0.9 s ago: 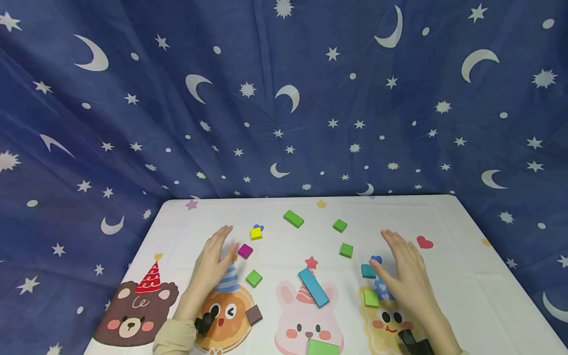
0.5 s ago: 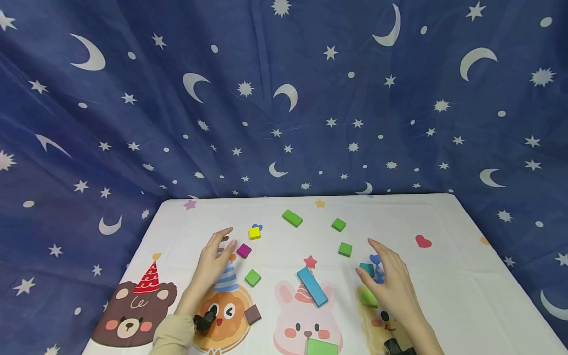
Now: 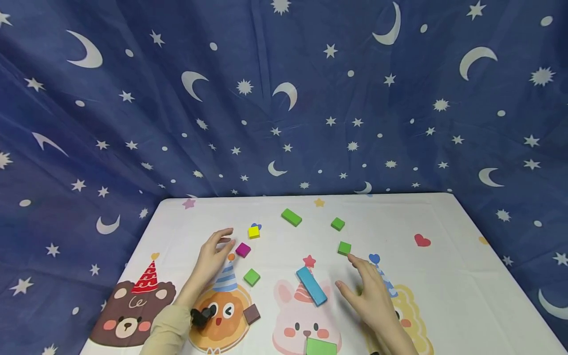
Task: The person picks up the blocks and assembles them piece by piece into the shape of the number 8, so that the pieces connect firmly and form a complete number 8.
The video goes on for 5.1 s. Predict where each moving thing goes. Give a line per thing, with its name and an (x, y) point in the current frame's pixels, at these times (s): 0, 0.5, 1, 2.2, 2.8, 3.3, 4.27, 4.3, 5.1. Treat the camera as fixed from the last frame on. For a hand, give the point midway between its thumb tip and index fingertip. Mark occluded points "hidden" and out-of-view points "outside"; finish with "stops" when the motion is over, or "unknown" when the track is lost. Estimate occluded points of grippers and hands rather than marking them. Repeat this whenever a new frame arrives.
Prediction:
long blue block: (311, 286) (311, 286) (311, 286) (311, 285) (309, 282) (308, 277) (305, 268) (305, 267) (301, 260)
small magenta block: (243, 249) (243, 249) (243, 249) (242, 250) (245, 249) (248, 249) (257, 249) (257, 249) (267, 247)
left hand: (233, 235) (237, 237) (242, 243) (242, 247) (243, 246) (246, 247) (256, 250) (256, 250) (265, 250)
right hand: (341, 268) (326, 281) (316, 290) (313, 293) (313, 289) (315, 281) (313, 266) (313, 266) (308, 258)

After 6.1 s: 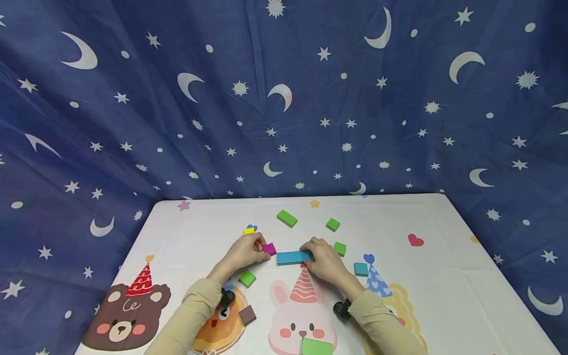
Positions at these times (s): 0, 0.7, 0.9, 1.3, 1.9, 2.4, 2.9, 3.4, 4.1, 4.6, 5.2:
left hand: (267, 253) (268, 253) (268, 253) (268, 253) (268, 251) (260, 244) (252, 236) (247, 231) stops

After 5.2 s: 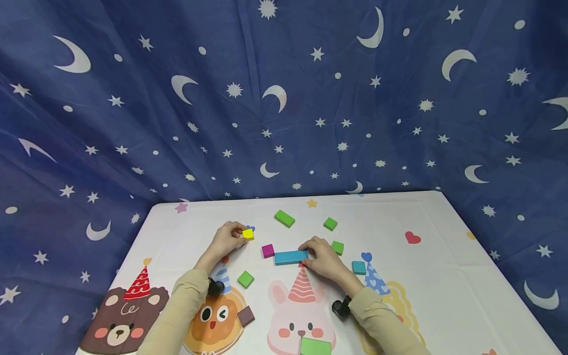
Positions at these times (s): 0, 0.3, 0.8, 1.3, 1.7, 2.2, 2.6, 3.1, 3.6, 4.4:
small yellow block: (248, 235) (250, 235) (254, 236) (260, 236) (264, 236) (267, 237) stops
left hand: (245, 235) (247, 236) (251, 235) (258, 235) (262, 235) stops

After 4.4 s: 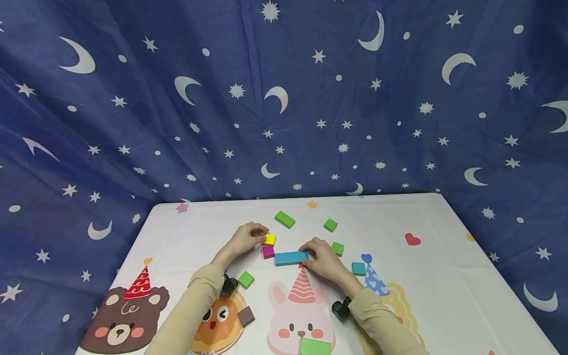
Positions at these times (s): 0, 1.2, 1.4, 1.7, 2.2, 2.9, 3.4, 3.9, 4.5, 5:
right hand: (300, 256) (300, 254) (301, 251) (302, 242) (300, 230) (291, 220) (289, 222) (289, 222) (290, 223) (291, 227)

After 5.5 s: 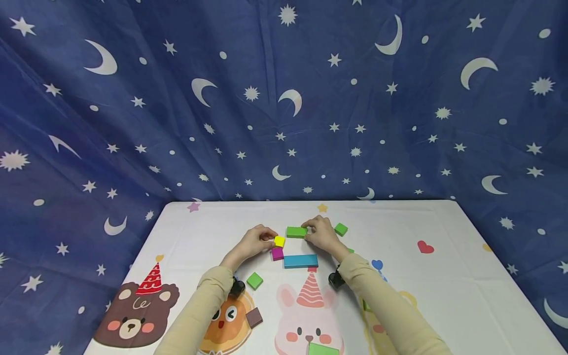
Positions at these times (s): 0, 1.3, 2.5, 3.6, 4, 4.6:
left hand: (275, 240) (275, 240) (277, 239) (279, 232) (283, 232) (287, 231)
right hand: (302, 232) (303, 233) (303, 233) (308, 229) (316, 224) (330, 222)

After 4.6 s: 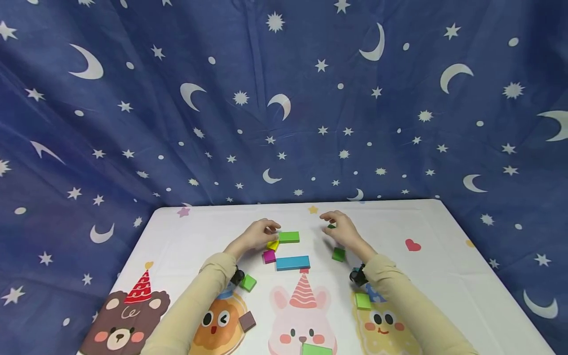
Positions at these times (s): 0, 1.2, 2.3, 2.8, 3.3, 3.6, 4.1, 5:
small green block: (332, 227) (331, 230) (328, 231) (321, 234) (316, 237) (313, 238) (307, 240) (306, 241)
right hand: (321, 223) (330, 228) (327, 230) (321, 233) (314, 236) (312, 238) (308, 240) (306, 241)

